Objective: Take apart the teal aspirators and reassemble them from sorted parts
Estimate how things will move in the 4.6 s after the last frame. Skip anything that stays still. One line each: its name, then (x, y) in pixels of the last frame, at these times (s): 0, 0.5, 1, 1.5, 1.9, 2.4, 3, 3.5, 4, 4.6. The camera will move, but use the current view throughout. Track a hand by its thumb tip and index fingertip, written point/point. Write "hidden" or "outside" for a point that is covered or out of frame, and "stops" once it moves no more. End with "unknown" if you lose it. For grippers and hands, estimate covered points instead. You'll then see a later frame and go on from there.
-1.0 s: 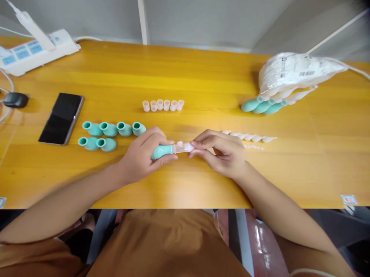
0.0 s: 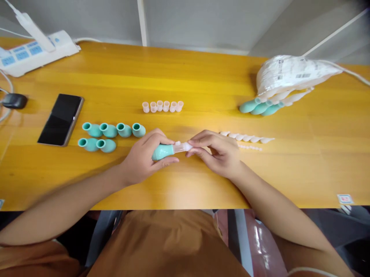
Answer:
assembled teal aspirator: (171, 150) (180, 146) (247, 95) (242, 97) (241, 98) stops
white cone nozzle tip: (224, 134) (224, 134) (224, 134) (224, 134) (224, 134) (224, 134) (224, 134) (183, 157) (175, 156) (176, 154)
left hand: (180, 161)/(173, 147) (169, 158)/(175, 142) (169, 155)/(174, 145) (169, 154)/(174, 147) (170, 154)/(175, 148) (170, 154)/(175, 148) (171, 154)/(174, 150) (180, 163)/(179, 153) (178, 158)/(180, 157) (177, 157)/(179, 155)
right hand: (191, 151)/(188, 148) (200, 138)/(199, 135) (264, 83)/(259, 82) (262, 84)/(256, 84) (263, 84)/(255, 84) (266, 79)/(261, 77) (227, 132)/(226, 132) (184, 155)/(189, 156) (225, 143)/(226, 144) (227, 142)/(226, 147)

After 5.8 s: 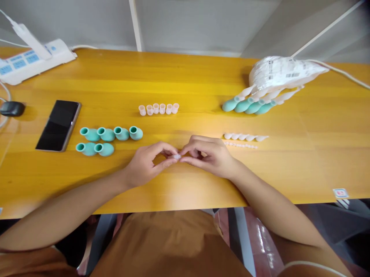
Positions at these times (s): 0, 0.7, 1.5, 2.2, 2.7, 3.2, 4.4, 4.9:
translucent connector tube: (175, 109) (175, 109) (175, 109) (175, 109) (175, 109) (175, 109) (180, 146) (177, 161)
left hand: (176, 161)/(177, 155) (176, 161)/(178, 156) (179, 156)/(174, 151) (178, 154)/(176, 150) (175, 154)/(176, 154) (168, 157)/(173, 157) (173, 160)/(175, 152) (175, 166)/(186, 154)
right hand: (181, 162)/(180, 157) (180, 163)/(181, 158) (180, 160)/(177, 152) (182, 157)/(179, 149) (198, 133)/(192, 136) (183, 123)/(180, 110) (177, 156)/(178, 151) (205, 152)/(207, 149)

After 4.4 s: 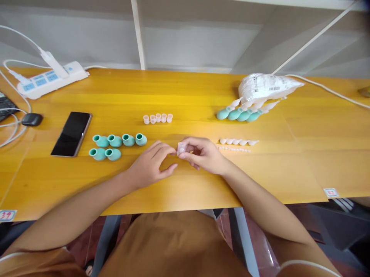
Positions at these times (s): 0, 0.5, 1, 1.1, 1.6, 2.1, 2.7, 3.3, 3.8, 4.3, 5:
translucent connector tube: (182, 148) (179, 162) (178, 160) (178, 161) (175, 159) (177, 159) (176, 156) (175, 156) (176, 158) stops
tiny white valve plug: (220, 148) (219, 147) (219, 147) (219, 147) (196, 151) (181, 158) (182, 156) (180, 154) stops
left hand: (175, 162)/(177, 155) (177, 167)/(187, 156) (181, 169)/(183, 154) (180, 169)/(184, 155) (175, 163)/(182, 153) (176, 164)/(185, 150) (176, 163)/(181, 150) (176, 164)/(179, 147) (176, 165)/(180, 152) (178, 167)/(180, 154) (180, 167)/(179, 153)
right hand: (179, 158)/(179, 154) (204, 155)/(205, 152) (226, 150)/(221, 152) (225, 149)/(221, 152) (197, 157)/(198, 154) (181, 164)/(182, 160) stops

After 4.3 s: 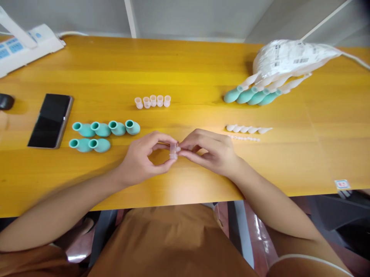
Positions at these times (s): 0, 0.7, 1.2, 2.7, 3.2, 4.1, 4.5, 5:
white cone nozzle tip: hidden hidden hidden (174, 138) (184, 130) (176, 144) (175, 146) (175, 148)
translucent connector tube: (173, 151) (174, 152) (174, 152) (176, 166) (164, 144) (163, 146) (164, 147) (165, 150)
tiny white valve plug: (178, 148) (175, 148) (176, 148) hidden hidden (164, 145) (165, 146) (167, 150)
left hand: (174, 160)/(177, 145) (177, 160)/(176, 145) (177, 160)/(182, 147) (173, 175)/(186, 165) (173, 147)/(167, 146) (172, 150)/(167, 147) stops
right hand: (180, 156)/(178, 150) (181, 156)/(177, 151) (186, 147)/(183, 147) (174, 141)/(167, 133) (184, 127)/(184, 125) (182, 147)/(183, 143) (179, 149)/(176, 145) (179, 152)/(178, 151)

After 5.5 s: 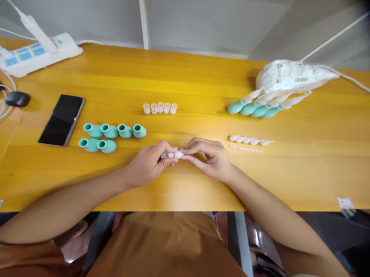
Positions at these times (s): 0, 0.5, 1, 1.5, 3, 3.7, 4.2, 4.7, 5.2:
white cone nozzle tip: (179, 155) (178, 156) (179, 155) (190, 137) (188, 139) (187, 147) stops
translucent connector tube: (169, 155) (171, 157) (171, 156) (177, 138) (179, 141) (177, 148) stops
teal rubber bulb: (139, 132) (139, 132) (139, 132) hidden (164, 146) (165, 150) stops
tiny white valve plug: (171, 155) (171, 157) (175, 147) (180, 134) hidden hidden hidden (180, 151) (180, 149)
left hand: (174, 159)/(172, 156) (174, 158)/(171, 158) (178, 161)/(174, 153) (143, 138)/(149, 119) (167, 149)/(171, 142) (167, 151)/(172, 147) (167, 153)/(169, 154) (170, 155)/(171, 148) (170, 154)/(170, 148)
right hand: (181, 159)/(181, 157) (182, 161)/(180, 161) (182, 159)/(181, 155) (193, 141)/(192, 137) (189, 144)/(186, 137) (187, 151)/(182, 146) (186, 153)/(179, 147) (190, 151)/(185, 147) (190, 151)/(186, 148)

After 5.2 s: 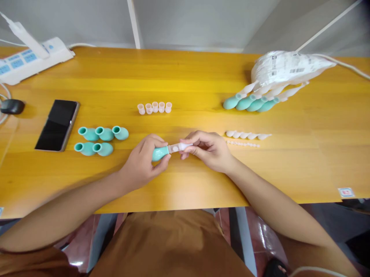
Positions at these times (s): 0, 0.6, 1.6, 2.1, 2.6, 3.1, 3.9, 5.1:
white cone nozzle tip: (183, 146) (183, 147) (188, 131) (245, 78) (234, 86) stops
translucent connector tube: (174, 148) (175, 150) (181, 137) (240, 86) (229, 92) (226, 93) stops
teal rubber bulb: (160, 153) (160, 156) (168, 144) (229, 97) (219, 102) (216, 102) stops
white cone nozzle tip: (230, 133) (230, 133) (230, 133) (230, 133) (230, 133) (230, 133) hidden (169, 158)
left hand: (166, 154)/(165, 148) (169, 157)/(167, 150) (172, 155)/(170, 136) (167, 151)/(168, 142) (166, 151)/(168, 143) (166, 151)/(168, 145) (169, 157)/(173, 150) (173, 160)/(168, 158)
right hand: (185, 150)/(182, 147) (185, 150)/(180, 147) (192, 128)/(193, 128) (252, 68)/(244, 70) (238, 75)/(231, 83) (236, 74)/(232, 83) (181, 118)/(176, 102) (171, 158)/(173, 158)

